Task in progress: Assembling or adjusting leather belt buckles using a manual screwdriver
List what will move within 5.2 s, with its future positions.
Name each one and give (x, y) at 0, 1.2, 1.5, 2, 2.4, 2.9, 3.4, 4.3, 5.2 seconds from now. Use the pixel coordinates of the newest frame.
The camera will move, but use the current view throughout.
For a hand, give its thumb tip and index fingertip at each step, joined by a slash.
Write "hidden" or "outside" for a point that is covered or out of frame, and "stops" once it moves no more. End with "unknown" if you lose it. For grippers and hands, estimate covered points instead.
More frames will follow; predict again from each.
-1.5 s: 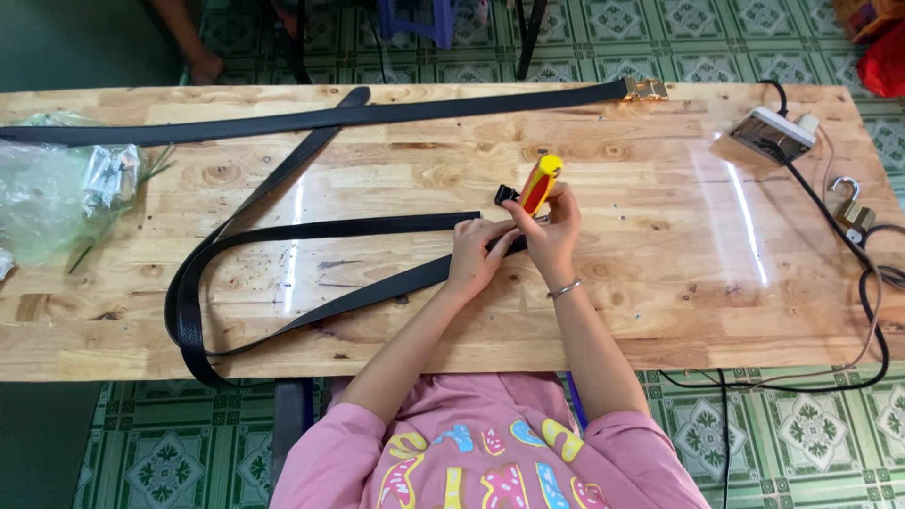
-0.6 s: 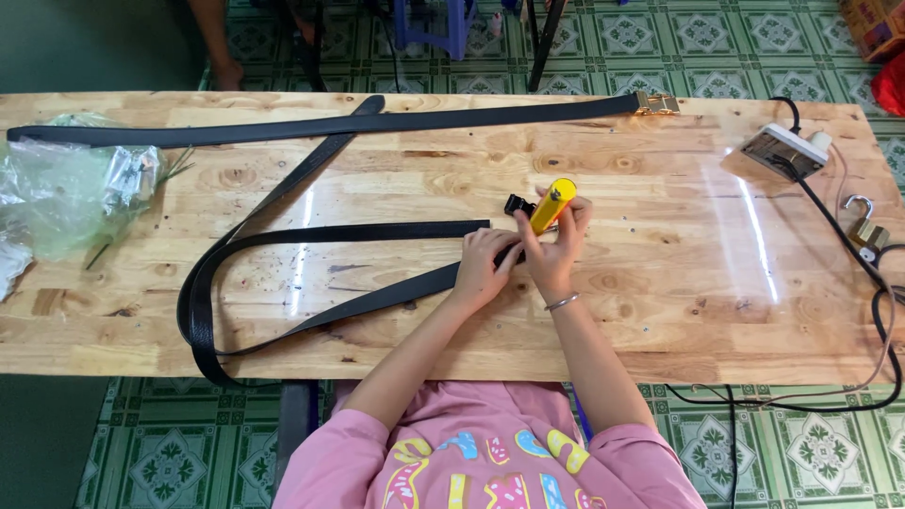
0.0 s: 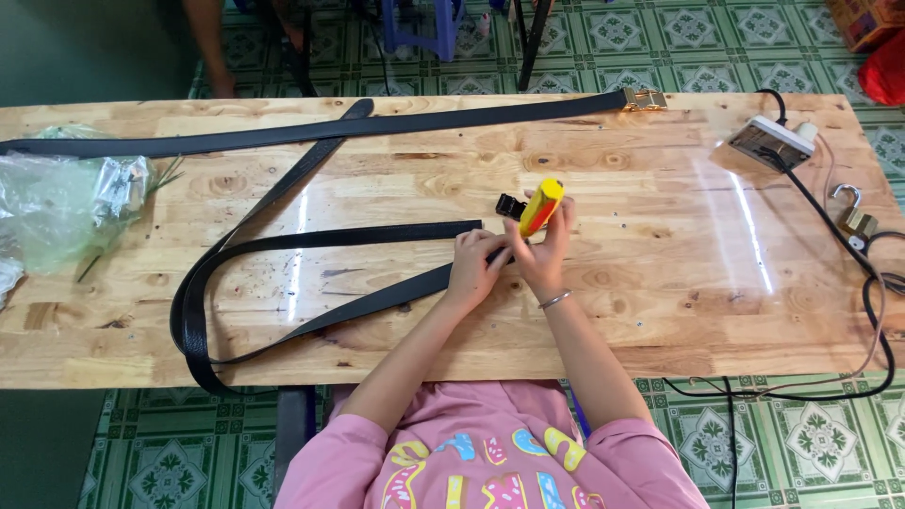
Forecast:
right hand: (509, 220)/(536, 193) (502, 220)/(530, 216) (499, 220)/(527, 210) (504, 219)/(534, 214) (513, 224)/(528, 212) (501, 219)/(525, 215) (517, 230)/(506, 211) (514, 218)/(511, 219) (526, 223)/(526, 209)

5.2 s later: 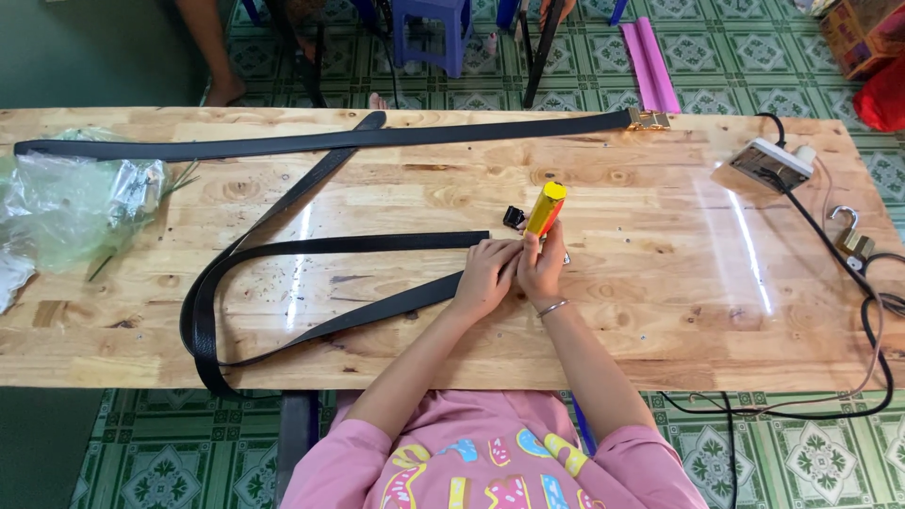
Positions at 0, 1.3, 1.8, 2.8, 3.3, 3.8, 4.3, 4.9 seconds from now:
yellow and red screwdriver: (543, 213) (556, 224) (539, 216) (542, 220) (547, 218) (540, 216) (540, 214) (526, 202)
right hand: (534, 234)/(535, 220) (526, 229)/(559, 215) (532, 238)/(528, 222) (523, 234)/(525, 221) (528, 233)/(525, 221) (525, 232)/(521, 221) (520, 231)/(522, 220) (505, 226)/(539, 209)

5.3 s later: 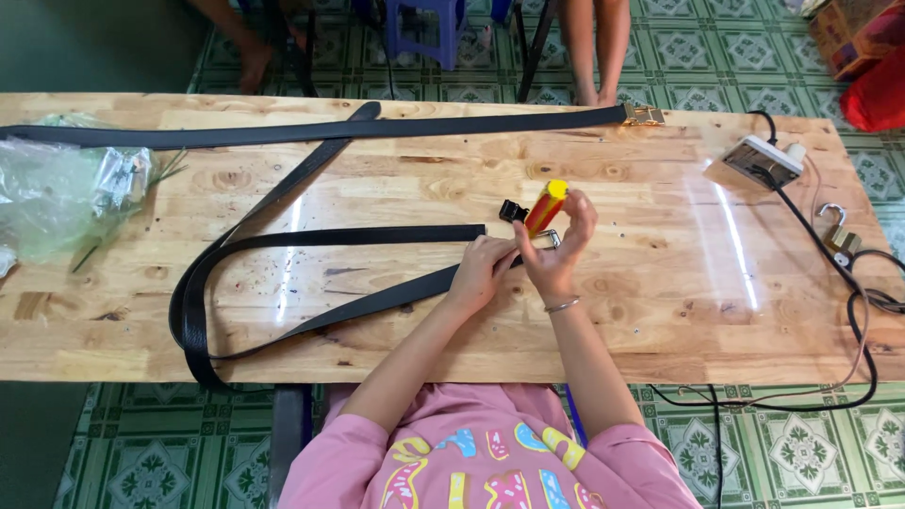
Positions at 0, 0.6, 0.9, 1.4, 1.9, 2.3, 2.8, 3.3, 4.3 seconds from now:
black belt with silver buckle: (385, 298) (385, 299) (388, 298) (388, 294) (385, 297) (381, 300) (381, 302) (382, 301) (442, 298)
left hand: (516, 250)/(519, 251) (519, 255)/(520, 246) (520, 259)/(518, 243) (525, 269)/(506, 247) (521, 267)/(505, 248) (521, 270)/(505, 248) (519, 270)/(505, 249) (519, 269)/(505, 249) (566, 354)/(596, 338)
right hand: (516, 221)/(586, 198) (545, 185)/(563, 198) (564, 195)/(549, 188) (540, 182)/(551, 169) (531, 180)/(556, 166) (540, 192)/(561, 177) (545, 187)/(567, 197) (561, 185)/(567, 204) (531, 155)/(542, 159)

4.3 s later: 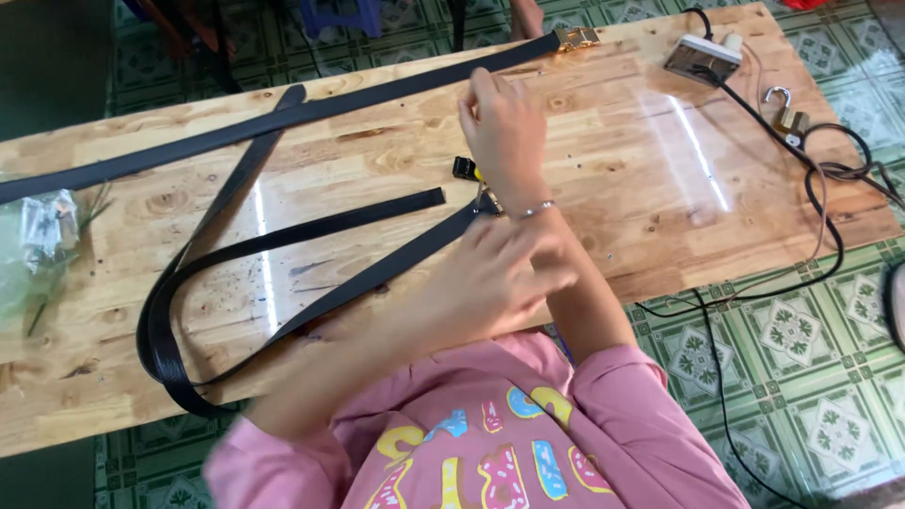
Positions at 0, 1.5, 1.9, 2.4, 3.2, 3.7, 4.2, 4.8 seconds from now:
yellow and red screwdriver: (479, 175) (486, 180) (486, 177) (498, 168) (500, 167) (497, 176) (488, 163) (482, 178)
black belt with silver buckle: (368, 279) (368, 279) (368, 279) (368, 279) (368, 279) (368, 279) (341, 303) (350, 299)
left hand: (541, 300)/(565, 277) (638, 224)/(631, 217) (641, 224)/(629, 213) (590, 222)/(630, 217) (639, 218)/(625, 239) (590, 256)/(604, 227) (461, 213)/(453, 183) (443, 227)/(452, 218)
right hand: (467, 108)/(478, 109) (480, 133)/(496, 124) (482, 131)/(496, 121) (493, 119)/(508, 107) (493, 120)/(514, 112) (489, 133)/(508, 120) (470, 144)/(497, 112) (480, 158)/(481, 138)

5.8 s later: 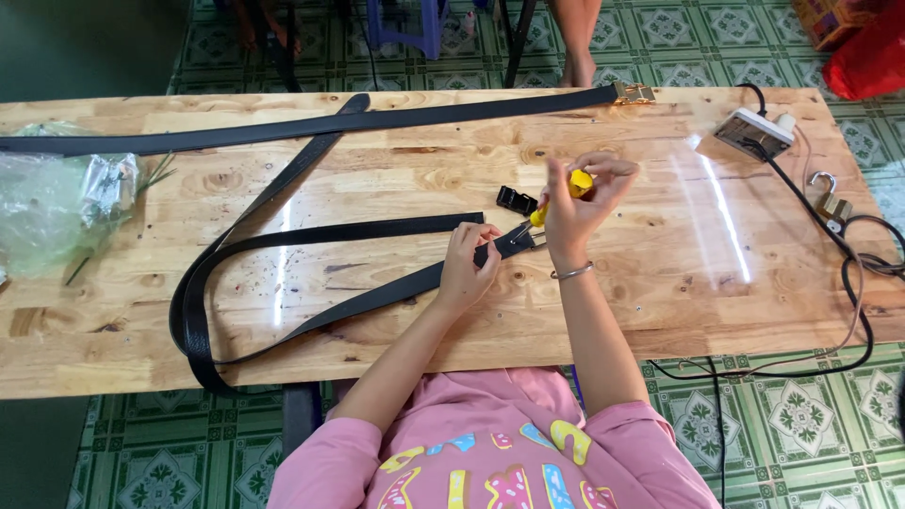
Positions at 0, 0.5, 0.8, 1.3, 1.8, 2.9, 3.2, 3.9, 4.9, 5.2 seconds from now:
yellow and red screwdriver: (546, 211) (532, 191) (538, 190) (546, 202) (545, 195) (542, 196) (537, 198) (541, 196) (575, 196) (559, 207)
left hand: (493, 247)/(499, 235) (492, 241)/(496, 228) (492, 243)/(496, 229) (493, 242)/(497, 232) (515, 247)/(510, 234) stops
right hand: (559, 155)/(595, 166) (549, 157)/(539, 137) (543, 169)/(551, 143) (532, 178)/(554, 152) (535, 172)/(554, 149) (537, 173)/(562, 137) (529, 173)/(547, 141) (528, 183)/(556, 157) (584, 168)/(558, 176) (553, 184)/(539, 197)

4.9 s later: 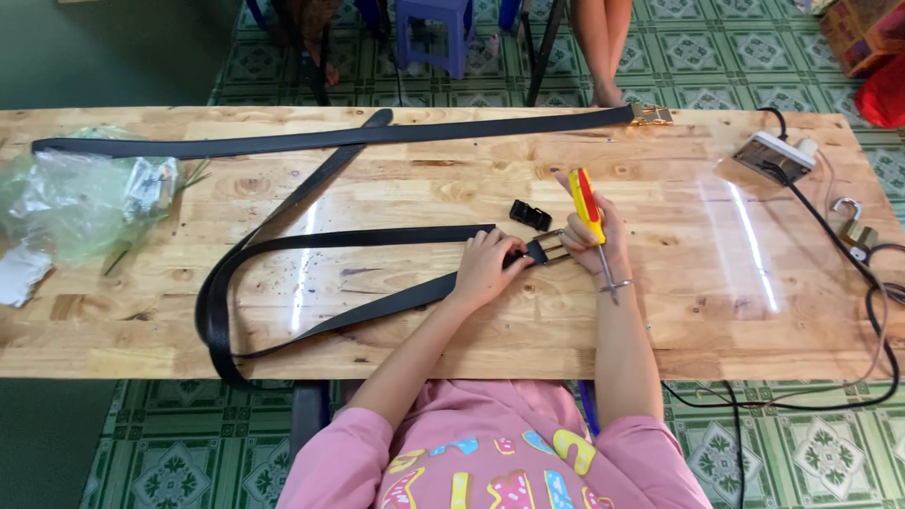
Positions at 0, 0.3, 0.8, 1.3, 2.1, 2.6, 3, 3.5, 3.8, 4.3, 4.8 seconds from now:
yellow and red screwdriver: (590, 215) (573, 224) (569, 228) (604, 218) stops
right hand: (599, 188)/(573, 195) (568, 201)/(554, 214) (558, 216)/(533, 192) (603, 191)/(594, 184) (610, 195)/(600, 179) stops

